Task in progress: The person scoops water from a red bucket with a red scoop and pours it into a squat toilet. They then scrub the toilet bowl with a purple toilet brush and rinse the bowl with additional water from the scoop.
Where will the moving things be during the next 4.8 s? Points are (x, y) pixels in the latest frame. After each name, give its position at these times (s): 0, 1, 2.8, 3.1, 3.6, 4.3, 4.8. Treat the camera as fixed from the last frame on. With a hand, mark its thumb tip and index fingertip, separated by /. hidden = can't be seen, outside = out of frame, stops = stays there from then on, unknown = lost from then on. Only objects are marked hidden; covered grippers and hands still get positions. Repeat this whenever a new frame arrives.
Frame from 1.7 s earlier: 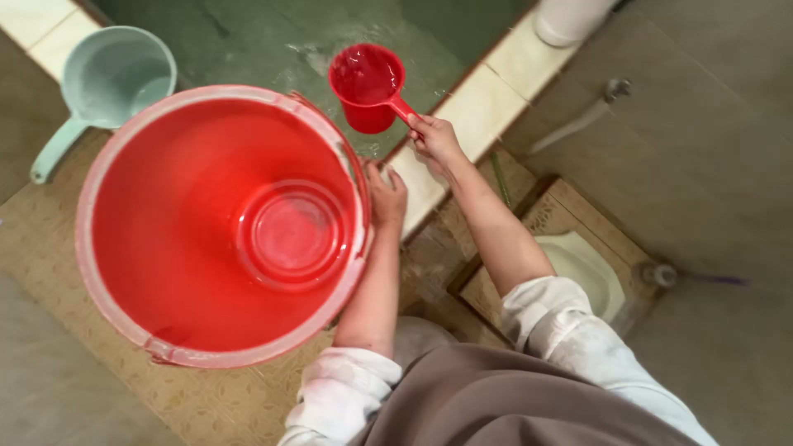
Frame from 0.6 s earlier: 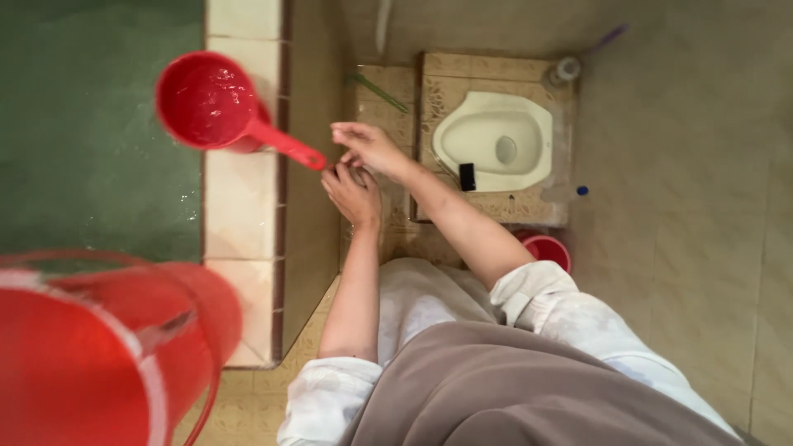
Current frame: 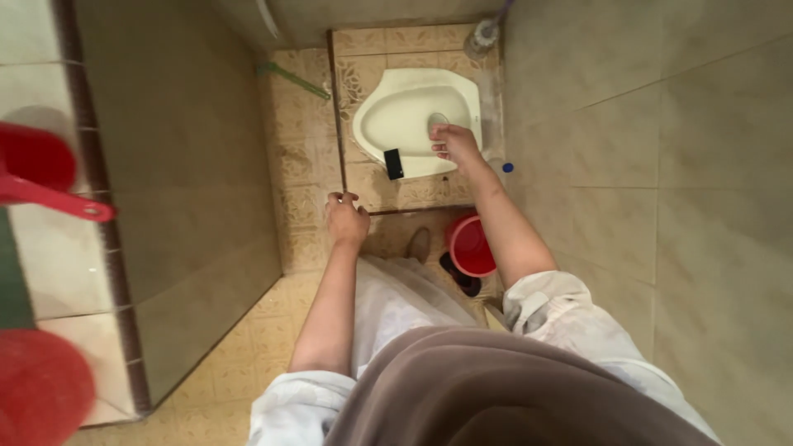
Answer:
purple toilet brush: (492, 24) (492, 24) hidden (496, 51) (467, 66) (468, 65) (479, 54)
left hand: (361, 209)/(356, 197) (423, 127)/(425, 122) (467, 73)/(467, 63) (438, 101)/(436, 92) (419, 128)/(416, 121) stops
right hand: (436, 129)/(430, 127) (480, 68)/(475, 66) unknown

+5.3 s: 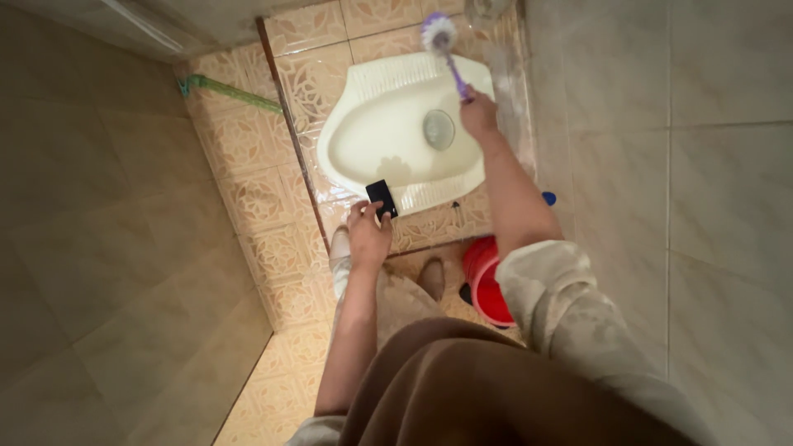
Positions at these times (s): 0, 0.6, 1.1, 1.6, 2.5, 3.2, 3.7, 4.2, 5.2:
purple toilet brush: (447, 53) (443, 63) (431, 96) (404, 123) (396, 128) (406, 197) (409, 191) (405, 179) (393, 204)
black smartphone: (382, 198) (382, 198) (382, 198) (382, 198) (382, 198) (382, 198) (382, 198) (382, 210) (369, 250)
left hand: (387, 216)/(380, 204) (385, 218)/(377, 207) (382, 228)/(376, 218) (387, 240)/(377, 225) (382, 257)/(373, 242) (374, 277)/(365, 264) (388, 272)/(381, 253) (393, 242)/(389, 213) (371, 271)/(365, 252)
right hand: (467, 99)/(466, 85) (460, 107)/(461, 92) (448, 152)/(448, 130) (438, 175)/(437, 152) (427, 183)/(426, 163) (433, 241)/(428, 221) (435, 236)/(431, 216) (434, 231)/(433, 212) (434, 259)/(431, 238)

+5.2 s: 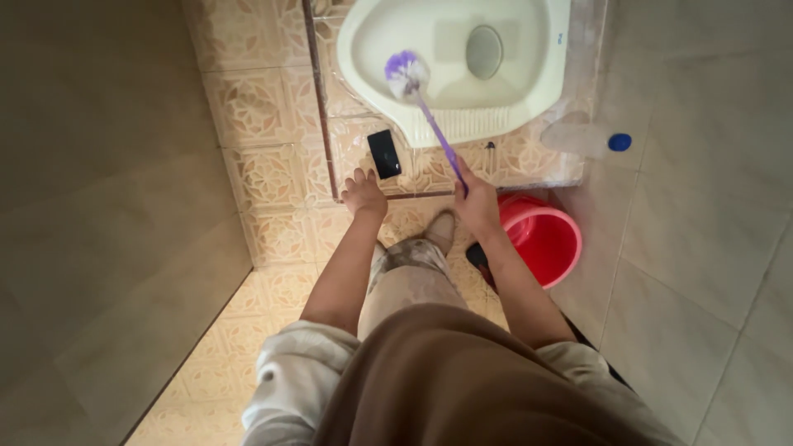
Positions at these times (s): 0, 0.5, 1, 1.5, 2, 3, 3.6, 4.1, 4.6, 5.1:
purple toilet brush: (420, 102) (410, 81) (392, 60) (385, 91) (403, 101) (499, 102) (538, 97) (536, 76) (543, 65) (538, 62)
left hand: (375, 194)/(370, 170) (383, 208)/(374, 174) (387, 205)/(375, 169) (395, 191)/(386, 155) (405, 192)/(398, 157) (415, 189)/(412, 156) (419, 191)/(421, 158) (455, 158)/(454, 125) stops
right hand: (459, 181)/(460, 153) (432, 134)/(433, 115) (409, 121)/(411, 101) (421, 141)/(418, 120) (435, 147)/(430, 129) (506, 154)/(506, 145) (529, 159)/(538, 139) (537, 136)/(540, 119) (545, 127)/(548, 113) (537, 127)/(541, 109)

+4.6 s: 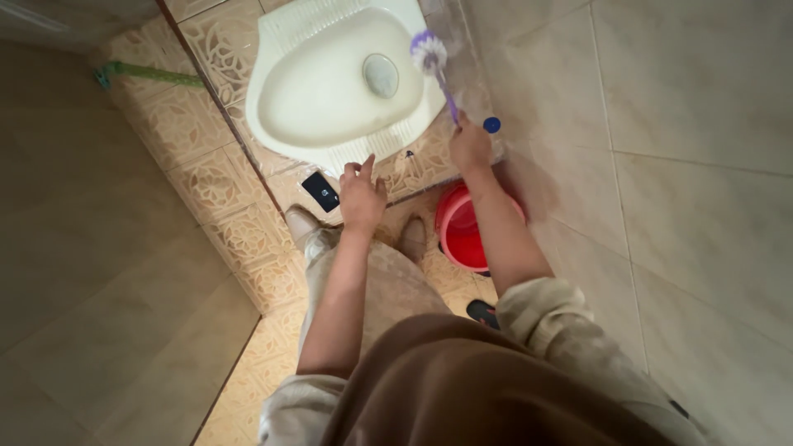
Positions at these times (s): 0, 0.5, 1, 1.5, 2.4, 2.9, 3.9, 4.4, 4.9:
purple toilet brush: (439, 73) (433, 72) (436, 76) (427, 51) (404, 9) (404, 1) (355, 35) (343, 54) (299, 117)
left hand: (381, 180)/(372, 154) (380, 181)/(371, 154) (376, 181)/(366, 155) (360, 176)/(346, 151) (343, 175)/(326, 153) (338, 174)/(319, 149) (329, 166)/(310, 140) (332, 165)/(313, 140) (324, 164)/(307, 140)
right hand: (461, 129)/(461, 114) (454, 130)/(453, 112) (455, 135)/(455, 116) (453, 111)/(452, 96) (426, 75)/(427, 56) (422, 70)/(423, 50) (387, 104)/(387, 84) (383, 123)/(377, 95) (351, 152)/(344, 137)

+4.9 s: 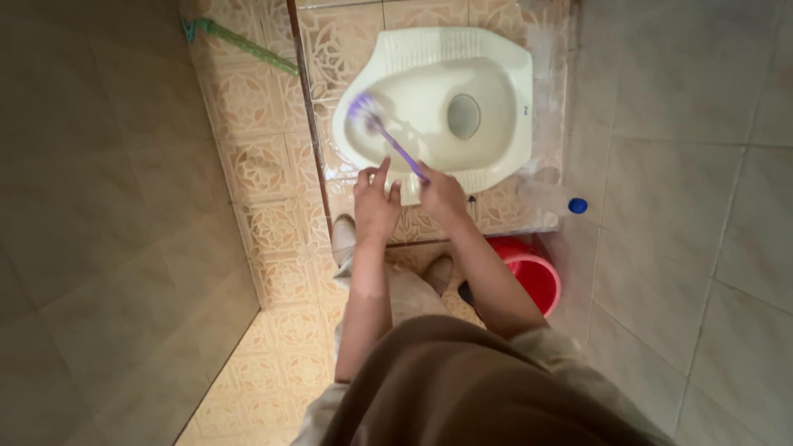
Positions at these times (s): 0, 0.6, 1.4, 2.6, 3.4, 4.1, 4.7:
purple toilet brush: (383, 131) (414, 123) (407, 157) (464, 102) (430, 105) (417, 94) (407, 160)
left hand: (397, 183)/(388, 156) (397, 188)/(386, 161) (407, 185)/(399, 160) (402, 183)/(394, 158) (384, 178)/(375, 154) (388, 181)/(378, 157) (373, 179)/(369, 155)
right hand: (423, 177)/(418, 161) (422, 174)/(423, 158) (448, 196)/(435, 173) (470, 128)/(465, 137) (452, 135)/(451, 140) (471, 92)/(479, 95) (439, 203)/(433, 180)

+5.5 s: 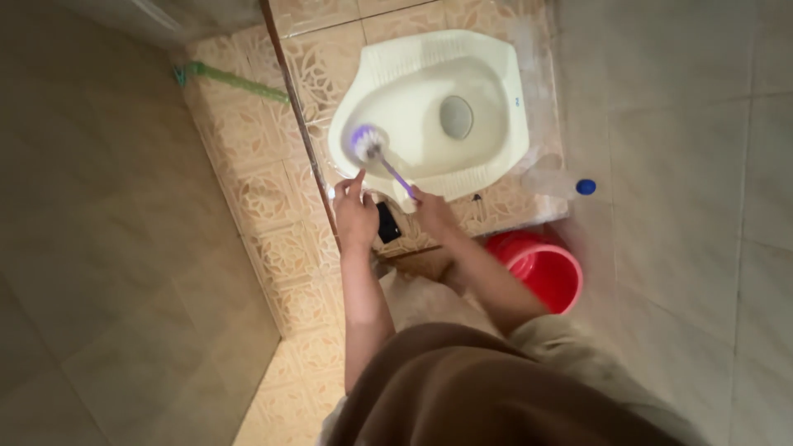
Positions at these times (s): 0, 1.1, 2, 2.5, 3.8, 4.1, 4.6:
purple toilet brush: (380, 159) (407, 133) (423, 142) (383, 136) (363, 147) (368, 146) (408, 165)
left hand: (365, 196)/(361, 170) (378, 198)/(374, 175) (375, 194)/(370, 171) (373, 190)/(367, 169) (373, 196)/(367, 177) (374, 197)/(370, 178) (385, 203)/(381, 184)
right hand: (417, 197)/(412, 193) (431, 181)/(428, 162) (444, 172)/(441, 168) (405, 193)/(406, 173) (375, 197)/(379, 188) (395, 192)/(394, 178) (436, 204)/(429, 191)

